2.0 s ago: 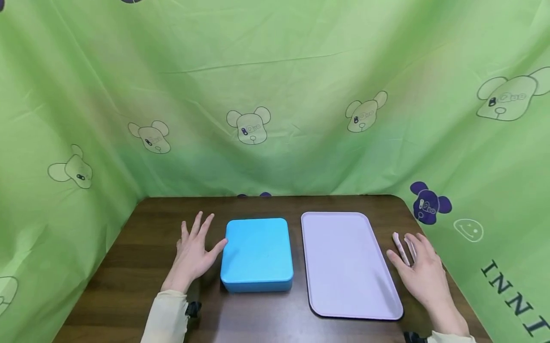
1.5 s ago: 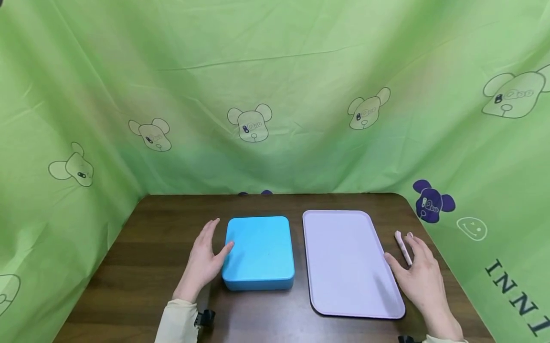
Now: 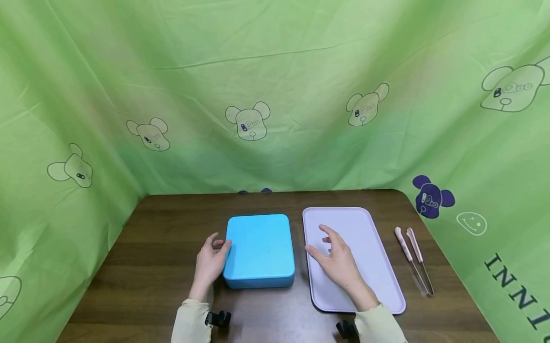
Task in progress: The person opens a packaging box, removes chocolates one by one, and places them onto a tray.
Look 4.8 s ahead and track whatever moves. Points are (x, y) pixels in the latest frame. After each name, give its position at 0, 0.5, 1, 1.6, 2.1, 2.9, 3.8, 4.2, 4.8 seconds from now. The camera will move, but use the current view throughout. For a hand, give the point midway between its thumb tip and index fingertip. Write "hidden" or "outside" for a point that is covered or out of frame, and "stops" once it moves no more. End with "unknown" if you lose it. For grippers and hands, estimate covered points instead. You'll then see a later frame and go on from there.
right hand: (327, 235) (315, 233) (308, 235) stops

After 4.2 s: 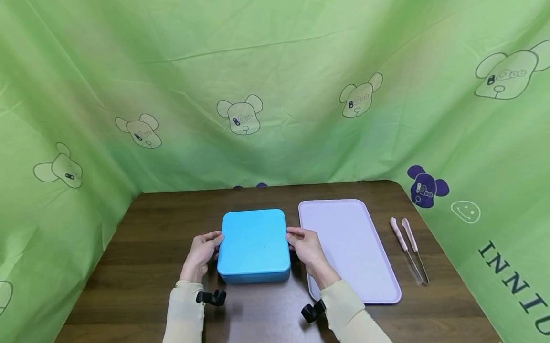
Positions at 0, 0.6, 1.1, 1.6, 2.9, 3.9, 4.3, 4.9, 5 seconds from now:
left hand: (238, 234) (238, 232) (238, 232) (239, 232) (238, 228) (236, 223) stops

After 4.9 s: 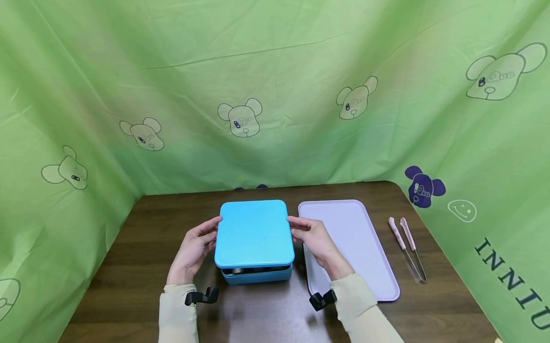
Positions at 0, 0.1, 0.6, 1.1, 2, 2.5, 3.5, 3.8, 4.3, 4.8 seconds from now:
blue square box lid: (254, 232) (254, 233) (256, 231) (258, 230) (255, 225) (254, 221) (253, 217) stops
right hand: (303, 224) (303, 224) (303, 221) (306, 220) (305, 216) stops

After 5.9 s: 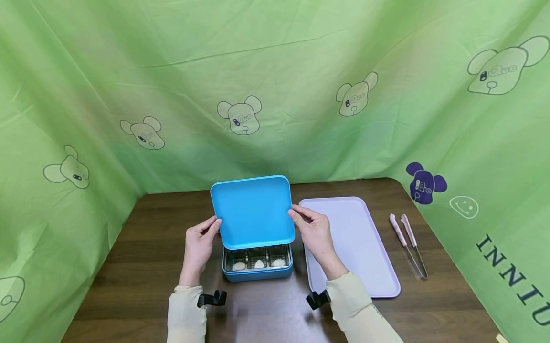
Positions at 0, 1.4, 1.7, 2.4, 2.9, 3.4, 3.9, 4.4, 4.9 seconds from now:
blue square box lid: (253, 212) (242, 218) (233, 224) (216, 226) (202, 230) (190, 237) (180, 242) (177, 247) (179, 248)
left hand: (234, 217) (223, 220) (216, 225) (199, 226) (184, 233) (172, 240) (162, 244) (160, 249) (162, 250)
right hand: (304, 209) (292, 213) (282, 217) (266, 220) (250, 222) (237, 229) (227, 235) (221, 241) (217, 247)

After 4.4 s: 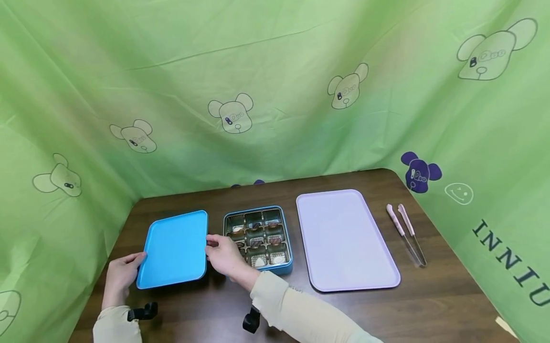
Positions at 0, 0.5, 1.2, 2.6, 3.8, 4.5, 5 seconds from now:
blue square box lid: (174, 250) (177, 251) (184, 252) stops
left hand: (158, 253) (161, 254) (169, 256) (172, 256) (217, 228) (231, 231) (236, 229)
right hand: (219, 242) (215, 248) (211, 255) (208, 263) (290, 196) (380, 200) (422, 215)

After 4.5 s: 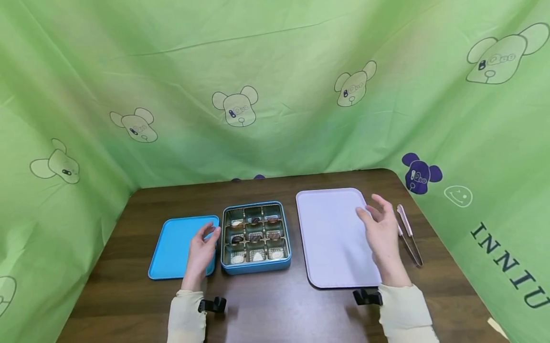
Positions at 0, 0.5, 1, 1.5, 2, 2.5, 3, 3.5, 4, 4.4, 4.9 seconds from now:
pink-tipped metal tongs: (407, 236) (407, 236) (407, 236) (407, 236) (407, 236) (400, 235) (400, 234) (400, 234) (397, 233) (401, 222) (396, 214)
right hand: (381, 201) (420, 217) (426, 225) (415, 229) (414, 234) (415, 232) (416, 232) (416, 233) (416, 231) (418, 218) (411, 210)

